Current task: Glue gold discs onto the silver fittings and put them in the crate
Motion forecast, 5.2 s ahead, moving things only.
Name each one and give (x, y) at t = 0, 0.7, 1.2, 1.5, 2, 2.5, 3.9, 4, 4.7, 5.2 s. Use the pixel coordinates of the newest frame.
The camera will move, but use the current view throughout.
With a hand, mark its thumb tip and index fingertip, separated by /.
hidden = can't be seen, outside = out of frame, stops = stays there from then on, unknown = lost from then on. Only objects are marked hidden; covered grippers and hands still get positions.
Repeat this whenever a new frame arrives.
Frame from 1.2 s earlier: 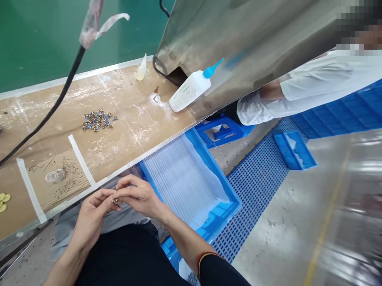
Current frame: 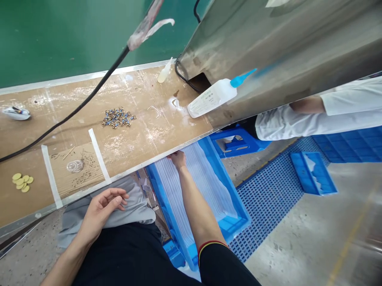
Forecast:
gold disc: hidden hidden (18, 199) (20, 204) hidden hidden (55, 194) stops
silver fitting: hidden hidden (128, 126) (125, 131) (127, 138) (123, 137) (113, 149) (110, 152) (80, 169) (73, 171)
left hand: (123, 195)/(126, 192) (21, 195)/(23, 191) (22, 198)/(23, 192) (23, 204)/(26, 197) (23, 206)/(32, 203) (39, 206)/(43, 206) (56, 194)/(62, 186) (54, 193)/(62, 187) (51, 194)/(60, 189) (53, 194)/(62, 191)
right hand: (167, 148)/(170, 149) (169, 148)/(167, 152) (128, 128)/(127, 128) (125, 132)/(125, 131) (128, 139)/(125, 137) (125, 138)/(122, 138) (114, 150)/(114, 148) (111, 153)/(111, 150) (84, 169)/(82, 168) (79, 170)/(71, 172)

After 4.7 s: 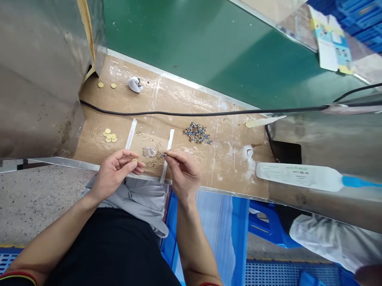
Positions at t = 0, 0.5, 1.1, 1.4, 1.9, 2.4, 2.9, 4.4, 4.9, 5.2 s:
gold disc: (135, 160) (135, 161) (135, 162) (135, 161) (135, 162) (135, 161) (136, 162) (144, 169) (143, 171) (143, 173)
silver fitting: (164, 154) (158, 152) (156, 152) (156, 152) (156, 151) (156, 151) (158, 149) (148, 170) (146, 171) (146, 174)
left hand: (140, 161)/(138, 159) (140, 162)/(139, 162) (139, 162)/(140, 162) (139, 162)/(140, 162) (139, 162)/(141, 161) (139, 163)/(141, 162) (140, 163)/(141, 162) (147, 174)/(151, 163) (144, 175)/(151, 166) (141, 176)/(150, 168)
right hand: (167, 156)/(166, 154) (164, 155)/(157, 153) (163, 157)/(155, 153) (162, 157)/(155, 153) (163, 154)/(156, 152) (163, 155)/(156, 152) (164, 153)/(158, 149) (153, 172)/(149, 169) (154, 176)/(148, 172) (154, 178)/(149, 175)

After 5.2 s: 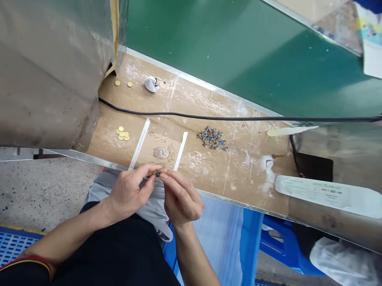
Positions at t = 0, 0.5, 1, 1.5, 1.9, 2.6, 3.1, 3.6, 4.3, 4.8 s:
gold disc: (155, 172) (157, 176) (159, 179) (166, 183) (172, 187) (183, 189) (240, 208) hidden hidden hidden
silver fitting: (158, 174) (155, 177) (162, 186) (168, 191) (172, 191) (187, 188) (237, 210) hidden hidden hidden
left hand: (152, 176)/(162, 168) (151, 177)/(160, 173) (155, 179)/(170, 165) (157, 186)/(184, 173) (175, 189)/(180, 171) (185, 192)/(182, 173) (202, 198)/(188, 176) (197, 196)/(184, 176) (127, 140)/(128, 134) (123, 136)/(124, 131)
right hand: (165, 179)/(163, 176) (161, 184)/(159, 181) (165, 180)/(164, 178) (171, 184)/(168, 185) (179, 189)/(178, 186) (187, 196)/(194, 188) (243, 210)/(238, 206) (218, 184)/(218, 187) unknown

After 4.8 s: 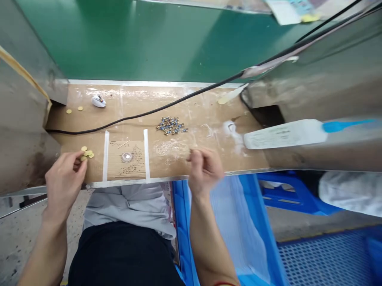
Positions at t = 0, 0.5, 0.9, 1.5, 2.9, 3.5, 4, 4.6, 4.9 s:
gold disc: (84, 159) hidden hidden hidden (115, 170) stops
silver fitting: hidden hidden (175, 140) hidden (129, 160) stops
left hand: (86, 159)/(87, 153) (82, 162)/(87, 158) (96, 174)/(97, 173) (114, 176)/(116, 171) (116, 173)/(121, 164) stops
right hand: (198, 151)/(192, 153) (180, 133)/(175, 129) (178, 142)/(173, 138) (172, 141)/(166, 143) (136, 161)/(127, 160) (136, 161)/(129, 160) stops

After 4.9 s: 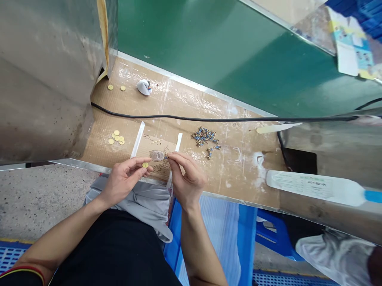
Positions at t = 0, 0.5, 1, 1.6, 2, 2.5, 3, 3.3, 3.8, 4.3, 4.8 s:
gold disc: (145, 164) (145, 165) (148, 168) (152, 172) (151, 172) (151, 175) (151, 176) (152, 177) (153, 177) (156, 184) (155, 185)
silver fitting: (167, 156) (168, 155) (171, 164) (156, 172) (155, 172) (154, 176) (154, 179) (154, 181) (154, 182) (157, 188) (157, 190)
left hand: (149, 168)/(151, 159) (148, 168)/(151, 160) (150, 171)/(154, 161) (152, 176)/(162, 165) (152, 176)/(162, 165) (150, 178)/(160, 166) (150, 179)/(161, 167) (150, 180)/(160, 162) (148, 179)/(162, 160) (149, 184)/(167, 165) (151, 185)/(168, 166)
right hand: (172, 159)/(167, 156) (174, 158)/(169, 155) (175, 168)/(175, 163) (160, 175)/(159, 172) (160, 176)/(158, 173) (161, 180)/(156, 176) (161, 184)/(156, 180) (160, 186)/(154, 182) (160, 181)/(159, 174) (157, 181)/(156, 181) (158, 183)/(157, 183)

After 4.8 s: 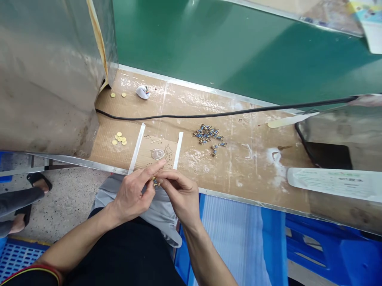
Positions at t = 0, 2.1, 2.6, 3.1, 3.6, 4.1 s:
silver fitting: hidden hidden hidden (218, 145) (218, 147) (192, 155)
right hand: (158, 178)/(156, 178) (230, 186)/(231, 188) (288, 218)/(266, 210) (219, 153)/(212, 148) (218, 157)/(211, 153) (196, 157)/(190, 153)

